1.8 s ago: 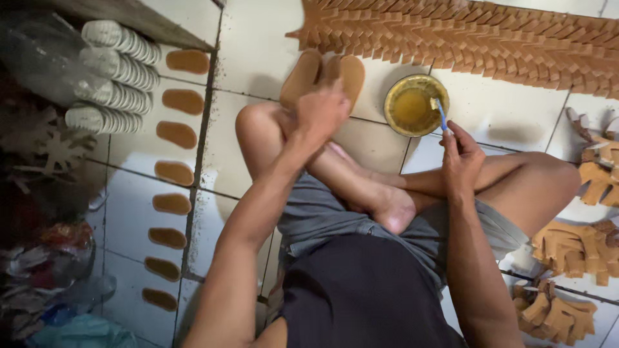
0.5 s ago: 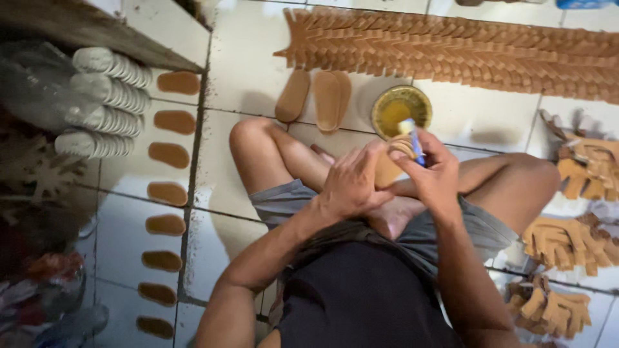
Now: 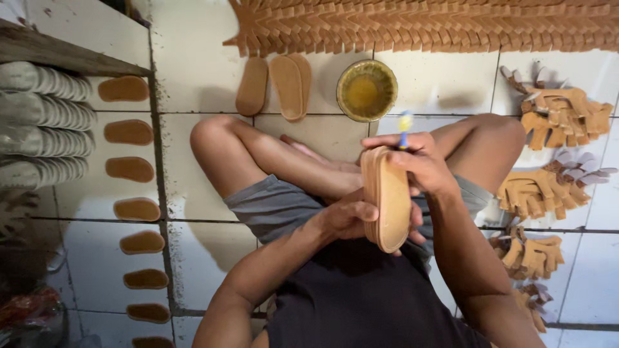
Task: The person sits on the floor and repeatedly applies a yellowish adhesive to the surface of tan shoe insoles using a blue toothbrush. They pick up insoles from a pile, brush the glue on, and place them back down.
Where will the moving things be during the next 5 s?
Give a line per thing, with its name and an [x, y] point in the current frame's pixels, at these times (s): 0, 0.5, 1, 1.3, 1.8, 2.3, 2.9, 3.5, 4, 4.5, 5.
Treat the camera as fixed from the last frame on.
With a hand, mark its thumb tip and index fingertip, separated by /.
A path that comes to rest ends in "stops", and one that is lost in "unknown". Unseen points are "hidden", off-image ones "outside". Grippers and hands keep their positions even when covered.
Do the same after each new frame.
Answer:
blue toothbrush: [403, 141] [373, 95] [538, 94] [426, 176] [413, 206] [432, 171] [407, 216] [414, 220] [411, 234] [416, 225] [417, 221]
stack of tan insoles: [386, 198] [300, 168] [283, 148] [366, 172] [382, 180] [367, 193] [380, 195] [382, 184] [392, 152] [398, 154] [398, 150]
tan insole: [393, 200] [312, 171] [295, 151] [381, 178] [390, 188] [384, 184] [404, 181] [394, 202] [403, 166] stops
left hand: [373, 210]/[413, 194] [309, 200]/[330, 151] [284, 177]/[321, 134] [353, 210]/[394, 174] [362, 218]/[404, 167] [411, 201]/[373, 165] [415, 206]/[392, 175] [365, 253]/[419, 202] [372, 209]/[404, 179] [369, 192]/[400, 167] [369, 180]/[387, 169]
right hand: [392, 154]/[374, 144] [382, 102]/[381, 96] [538, 119]/[535, 102] [449, 177]/[454, 165] [441, 200]/[439, 193] [437, 185]/[444, 182] [427, 218]/[429, 211] [439, 211]/[435, 208] [436, 229]/[433, 227] [449, 230]/[443, 223] [450, 224]/[442, 217]

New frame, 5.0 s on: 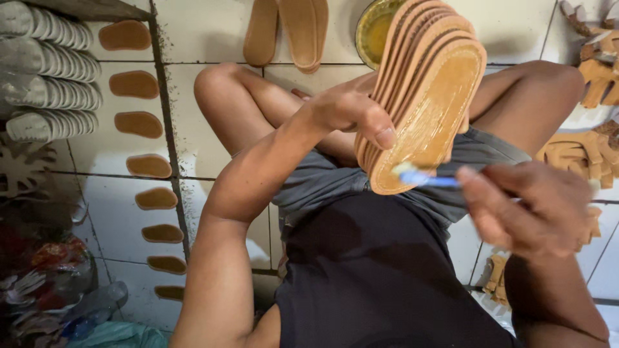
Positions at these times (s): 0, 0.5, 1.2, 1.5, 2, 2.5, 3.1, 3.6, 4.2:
blue toothbrush: [436, 181] [457, 152] [398, 172] [476, 82] [433, 38] [429, 40] [396, 35] [582, 19] [445, 153]
stack of tan insoles: [420, 97] [412, 95] [386, 94] [282, 28] [162, 12] outside [179, 19] [280, 47] [416, 111]
tan insole: [430, 116] [418, 117] [397, 112] [307, 21] outside stops
tan insole: hidden hidden hidden hidden hidden hidden [180, 10] [287, 47] [430, 116]
left hand: [383, 133]/[406, 121] [372, 135]/[416, 112] [358, 131]/[386, 108] [273, 48]/[289, 21] outside outside [176, 21]/outside [277, 73]/[320, 25] [399, 147]/[451, 93]
right hand: [476, 185]/[467, 176] [487, 167]/[487, 155] [441, 178]/[435, 161] [482, 103]/[478, 89] [440, 50]/[433, 45] [436, 51]/[435, 49] [412, 48]/[412, 44] [578, 58]/[588, 35] [472, 150]/[474, 150]

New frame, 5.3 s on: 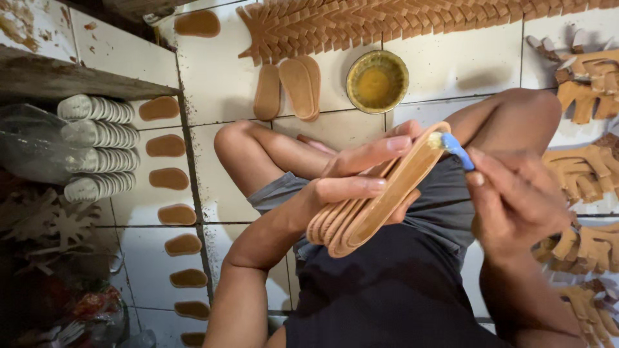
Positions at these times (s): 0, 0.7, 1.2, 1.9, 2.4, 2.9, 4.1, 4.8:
blue toothbrush: [460, 155] [423, 203] [416, 224] [413, 224] [421, 212] [392, 208] [450, 105] [417, 88]
stack of tan insoles: [377, 193] [378, 176] [381, 146] [376, 145] [377, 143] [385, 144] [210, 80] [194, 93]
tan insole: [397, 189] [393, 190] [398, 154] [392, 152] [390, 151] [397, 153] [213, 54] [202, 70]
left hand: [406, 210]/[373, 183] [363, 235]/[412, 178] [372, 198]/[419, 145] [357, 180]/[419, 144] [356, 175]/[406, 146] [367, 178]/[410, 143] [212, 68]/[216, 61] [189, 71]/[189, 70]
right hand: [470, 172]/[473, 156] [448, 194]/[445, 189] [440, 217]/[435, 211] [445, 220]/[438, 211] [441, 210]/[439, 197] [425, 209]/[419, 198] [460, 125]/[455, 111] [429, 105]/[420, 102]

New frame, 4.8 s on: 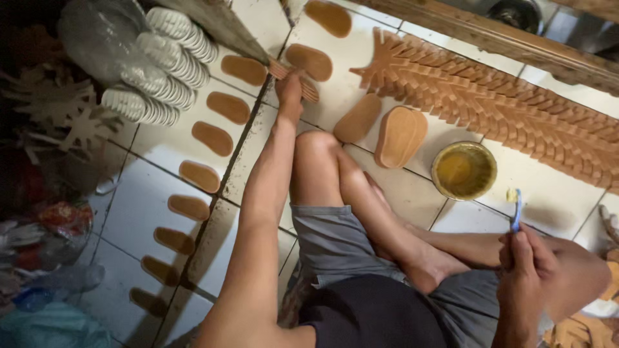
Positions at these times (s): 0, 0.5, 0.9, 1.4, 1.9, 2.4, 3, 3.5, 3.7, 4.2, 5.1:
blue toothbrush: [516, 215] [504, 212] [480, 180] [563, 225] [555, 304] [557, 323] [548, 328] [494, 342] [527, 345] outside [562, 344]
stack of tan insoles: [293, 81] [448, 236] [440, 241] [414, 204] [525, 296] [510, 324] [530, 336] [537, 336] [509, 337] [527, 297] [484, 335]
tan insole: hidden [448, 236] [438, 240] [412, 203] [514, 292] [499, 323] [528, 324] [543, 328] [495, 337] [516, 302] [484, 326]
left hand: [303, 60]/[301, 58] [453, 227]/[480, 247] [430, 254]/[467, 229] [410, 235]/[441, 193] [495, 325]/[543, 299] outside/[523, 325] outside/[545, 328] outside/[588, 339] outside [475, 339]/[548, 319] outside/[491, 318]
right hand: [521, 237]/[510, 227] [486, 222]/[495, 197] [484, 201]/[483, 188] [561, 234]/[564, 234] [572, 322]/[598, 319] [575, 334]/[589, 328] [554, 340]/[577, 338] outside outside outside outside

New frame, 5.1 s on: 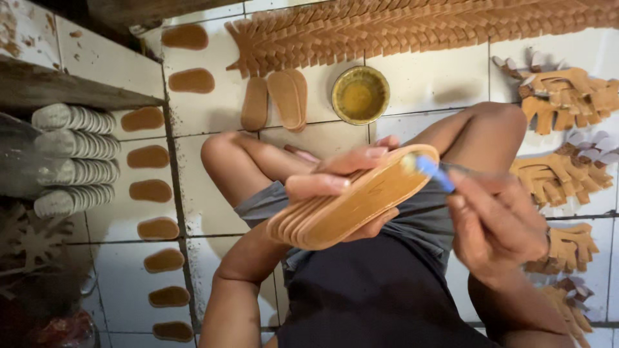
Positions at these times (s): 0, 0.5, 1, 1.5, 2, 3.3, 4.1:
blue toothbrush: [438, 175] [380, 202] [410, 112] [391, 104] [356, 126] [432, 140] [423, 147]
stack of tan insoles: [353, 200] [358, 172] [192, 107] [186, 142] [337, 178] [368, 139] [356, 138]
tan insole: [369, 197] [376, 163] [183, 87] [193, 119] stops
tan insole: hidden hidden hidden hidden [339, 181] [373, 141] [364, 140]
left hand: [378, 216]/[340, 181] [377, 204]/[350, 161] [198, 101]/[201, 93] [179, 120]/[179, 121] [322, 165]/[352, 155] [343, 166]/[383, 140] [375, 176]/[372, 121]
right hand: [458, 195]/[460, 179] [412, 210]/[407, 206] [421, 132]/[414, 117] [403, 119]/[397, 107] [348, 143]/[345, 118] [461, 144]/[461, 130] [444, 149]/[448, 138]

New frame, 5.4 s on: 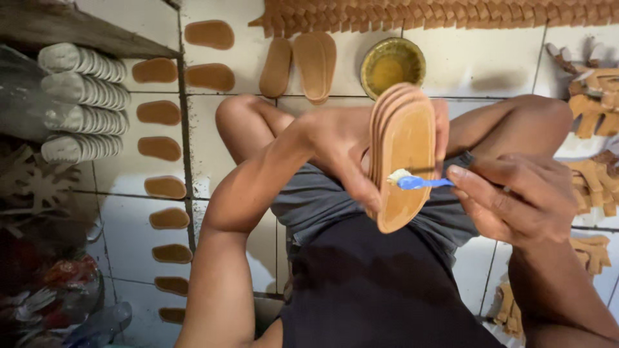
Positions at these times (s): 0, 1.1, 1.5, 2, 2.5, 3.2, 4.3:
blue toothbrush: [429, 183] [464, 167] [475, 162] [407, 177] [507, 115] [447, 84] [429, 77]
stack of tan insoles: [401, 157] [390, 170] [396, 173] [392, 143] [180, 106] [193, 146] [316, 125]
tan insole: [407, 164] [404, 170] [407, 173] [408, 138] [175, 84] [207, 123] [207, 123]
left hand: [375, 215]/[429, 158] [416, 199]/[392, 140] [424, 195]/[378, 161] [409, 191]/[378, 130] [191, 101]/[191, 89] [198, 126]/[200, 125] [319, 157]/[330, 102]
right hand: [460, 178]/[460, 167] [489, 185]/[500, 170] [493, 176]/[499, 165] [443, 189]/[441, 185] [514, 119]/[506, 107] [442, 106]/[437, 94] [463, 90]/[462, 89]

